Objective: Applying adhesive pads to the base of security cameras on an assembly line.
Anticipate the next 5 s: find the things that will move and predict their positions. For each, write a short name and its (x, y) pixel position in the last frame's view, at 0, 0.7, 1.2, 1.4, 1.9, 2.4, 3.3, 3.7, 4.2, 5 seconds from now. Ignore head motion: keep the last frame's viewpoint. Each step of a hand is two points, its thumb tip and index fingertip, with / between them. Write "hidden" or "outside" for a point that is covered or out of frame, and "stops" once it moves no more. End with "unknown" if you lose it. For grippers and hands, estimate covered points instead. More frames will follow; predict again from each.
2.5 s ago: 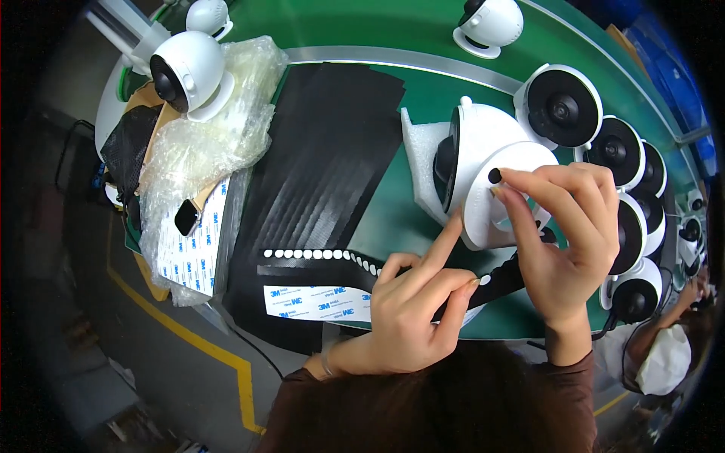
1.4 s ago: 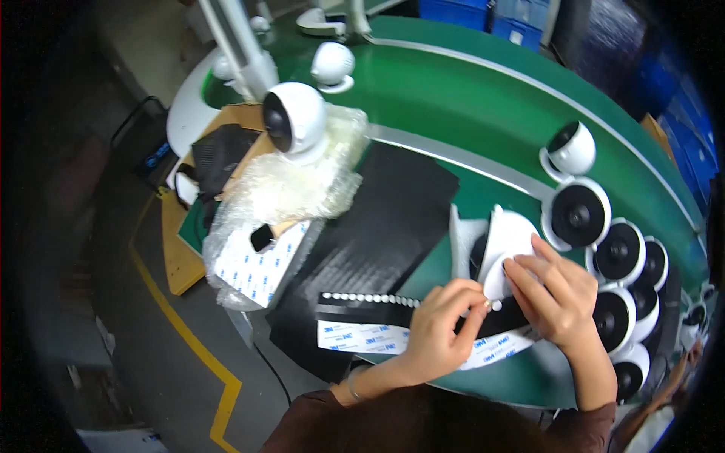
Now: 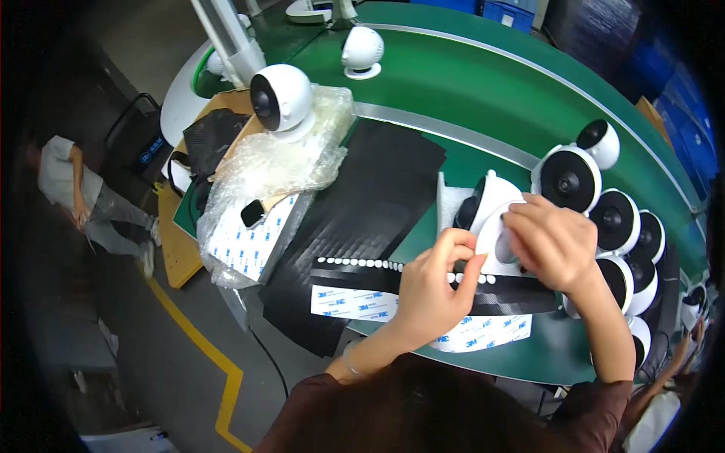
white dome security camera: (493, 221) (502, 225) (502, 225) (502, 225) (498, 220) (496, 220) (499, 228) (505, 231) stops
black 3M adhesive pad strip: (436, 300) (429, 310) (435, 314) (432, 305) (427, 288) (420, 287) (414, 293) (436, 317) (451, 325) (447, 323)
small round black pad: hidden (492, 286) (492, 298) (524, 278) (501, 218) (500, 217) (495, 216) (490, 211) stops
left hand: (477, 257)/(467, 244) (477, 306)/(482, 293) (473, 309)/(479, 301) (466, 290)/(468, 277) (466, 269)/(474, 218) (464, 269)/(471, 220) (460, 274)/(463, 238) (473, 314)/(474, 306) (484, 324)/(487, 313) (481, 315)/(487, 303)
right hand: (524, 224)/(519, 212) (508, 306)/(506, 287) (498, 303)/(499, 294) (530, 283)/(531, 276) (516, 221)/(516, 216) (515, 219)/(516, 217) (504, 211)/(505, 207) (503, 330)/(502, 318) (515, 320)/(519, 311) (507, 314)/(515, 306)

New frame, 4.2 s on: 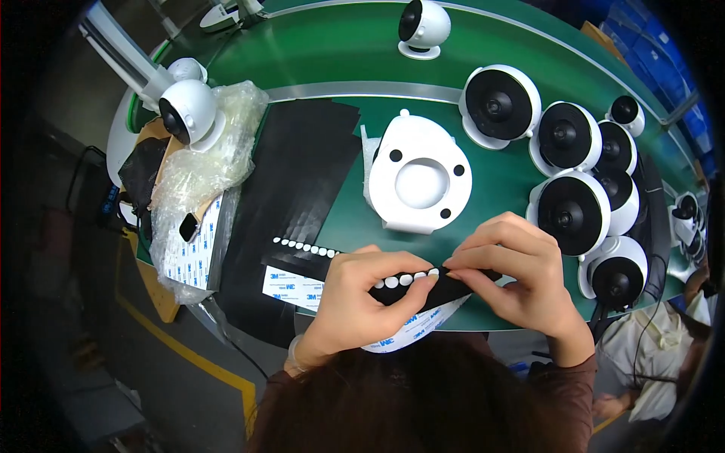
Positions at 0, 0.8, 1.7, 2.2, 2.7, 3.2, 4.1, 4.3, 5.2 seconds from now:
white dome security camera: (419, 173) (419, 173) (406, 167) (405, 168) (399, 169) (444, 74) (399, 37) (403, 35) (449, 39)
white dome security camera: (187, 71) (187, 71) (187, 71) (187, 71) (187, 71) (187, 71) (187, 71) (187, 71) (327, 109)
black 3M adhesive pad strip: (385, 292) (382, 290) (336, 280) (334, 277) (344, 278) (348, 281) (354, 287) stops
small round black pad: hidden (438, 265) (407, 206) (405, 208) (409, 215) hidden hidden hidden hidden
left hand: (427, 283)/(427, 270) (423, 274)/(426, 259) (410, 265)/(389, 207) (410, 266)/(390, 206) (412, 261)/(395, 218) (410, 269)/(400, 223) (428, 283)/(437, 266) (428, 282)/(436, 266) (429, 278)/(429, 262)
right hand: (462, 272)/(461, 261) (452, 266)/(456, 256) (416, 206)/(418, 202) (416, 210)/(418, 206) (435, 186)/(427, 139) (407, 51)/(407, 50) (401, 82)/(399, 78) (400, 82)/(398, 72) (351, 98)/(376, 73)

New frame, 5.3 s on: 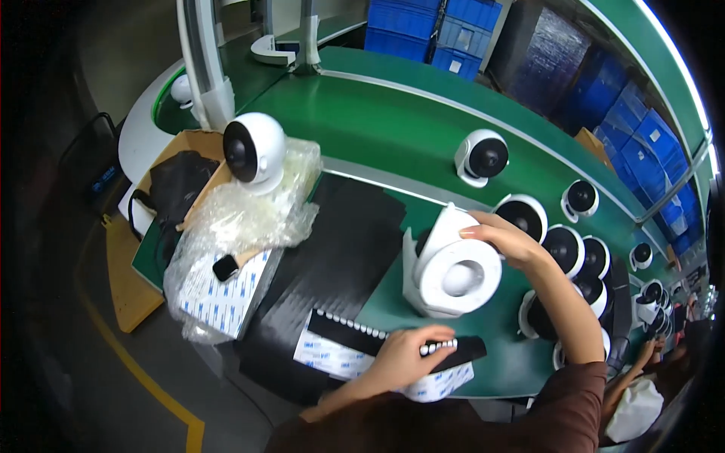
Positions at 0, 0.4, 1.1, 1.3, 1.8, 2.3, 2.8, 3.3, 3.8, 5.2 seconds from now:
white dome security camera: (455, 263) (458, 277) stops
black 3M adhesive pad strip: (379, 353) (385, 356) (414, 369) (414, 366) (404, 363) (400, 360) (395, 362) (395, 363) (401, 363) (382, 356)
small round black pad: hidden hidden hidden hidden hidden hidden (438, 358) (438, 359) (449, 359) (437, 315)
left hand: (451, 349)/(449, 335) (453, 354)/(447, 346) (457, 366)/(461, 362) (456, 363)/(458, 362) (455, 357)/(455, 358) (422, 360)/(424, 354) (428, 360)/(430, 354) (426, 359)/(429, 354) (427, 356)/(428, 355) (428, 351)/(425, 314)
right hand: (452, 231)/(447, 222) (459, 245)/(452, 229) (481, 369)/(483, 356) (476, 366)/(478, 356) (473, 360)/(478, 353) (463, 350)/(468, 341) (450, 357)/(453, 347) (448, 358)/(454, 349) (462, 353)/(464, 346) (469, 308)/(472, 296)

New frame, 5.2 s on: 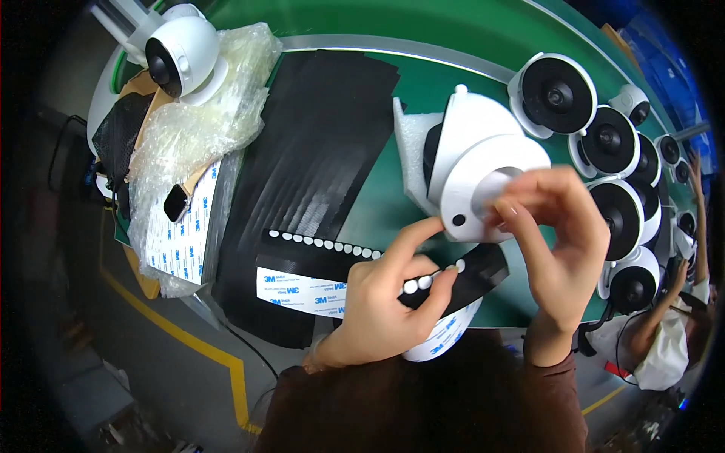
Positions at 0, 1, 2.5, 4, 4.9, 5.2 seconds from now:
black 3M adhesive pad strip: (379, 285) (410, 309) (395, 284) (422, 311) (422, 306) (400, 295)
small round black pad: hidden hidden hidden hidden (499, 289) (496, 249)
left hand: (446, 274)/(440, 219) (477, 309)/(484, 307) (452, 270)/(430, 225) (478, 308)/(480, 300) (479, 296)/(483, 291) (432, 284)/(441, 277)
right hand: (508, 212)/(513, 192) (510, 318)/(514, 307) (522, 229)/(525, 223) (521, 310)/(526, 293) (517, 292)/(525, 281) (550, 223)/(553, 216)

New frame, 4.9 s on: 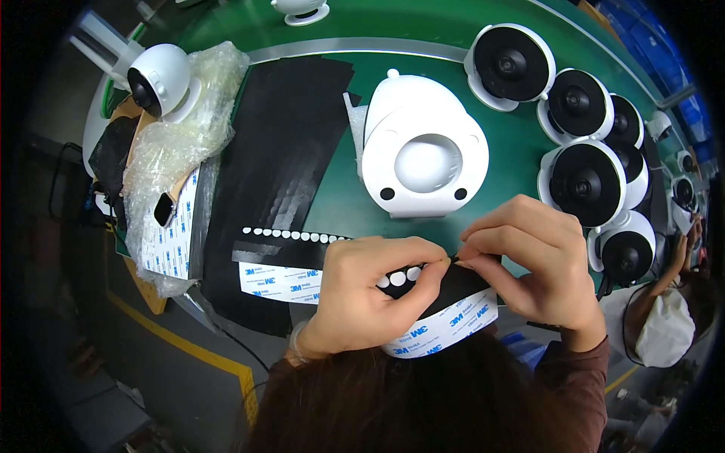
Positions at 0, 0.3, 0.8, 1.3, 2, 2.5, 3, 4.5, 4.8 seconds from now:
black 3M adhesive pad strip: (374, 281) (353, 271) (342, 270) (342, 272) (357, 280) (393, 289) (396, 285) (359, 268) (362, 266)
small round black pad: (454, 259) (441, 217) (413, 144) (411, 141) (391, 148) stops
small round black pad: hidden hidden hidden hidden hidden hidden (486, 264) (481, 159) (484, 160)
left hand: (435, 269)/(437, 263) (385, 259)/(392, 251) (425, 257)/(423, 252) (426, 260)/(425, 252) (407, 278)/(408, 270) (464, 271)/(466, 265) (466, 268)/(470, 266) (425, 250)/(432, 248) (422, 248)/(424, 246)
right hand: (476, 262)/(478, 248) (486, 181)/(487, 171) (429, 140)/(432, 127) (430, 137)/(433, 125) (481, 229)/(479, 184) (503, 277)/(505, 256) (503, 268)/(509, 254) (489, 155)/(494, 149) (495, 146)/(495, 117)

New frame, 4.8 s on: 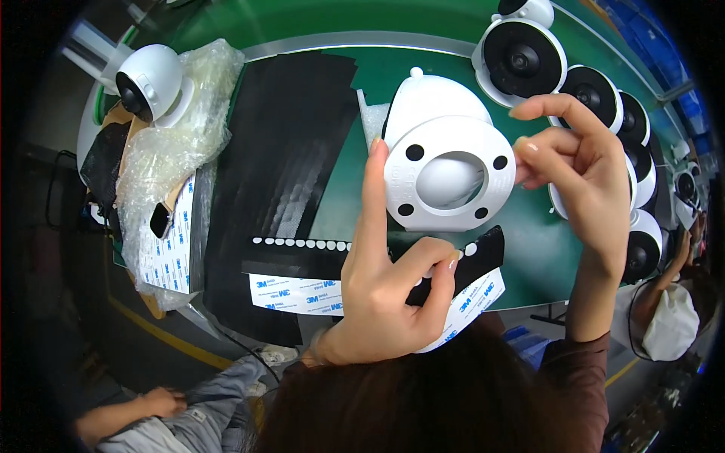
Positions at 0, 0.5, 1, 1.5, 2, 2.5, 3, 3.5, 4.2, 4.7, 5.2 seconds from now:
white dome security camera: (446, 153) (429, 76) outside outside outside outside stops
black 3M adhesive pad strip: (374, 279) (345, 301) (350, 279) (328, 255) (367, 260) (434, 259) (489, 270) (453, 288) (423, 268) (420, 277) (419, 262)
left hand: (436, 257)/(438, 255) (385, 285)/(383, 281) (405, 265)/(408, 255) (392, 226)/(399, 225) (401, 190)/(405, 192) (423, 278)/(378, 184) (362, 256)/(377, 219) (369, 282)/(385, 261) (392, 278)/(398, 252) (374, 276)/(385, 260) (286, 260)/(296, 249)
right hand: (511, 148)/(509, 116) (395, 13)/(398, 20) (397, 14)/(382, 11) (427, 23)/(424, 18) (289, 18)/(305, 18) (588, 237)/(586, 208) (590, 274)/(595, 259) (496, 265)/(476, 235) (455, 265)/(456, 248) (456, 266)/(467, 248) (459, 247)/(456, 235)

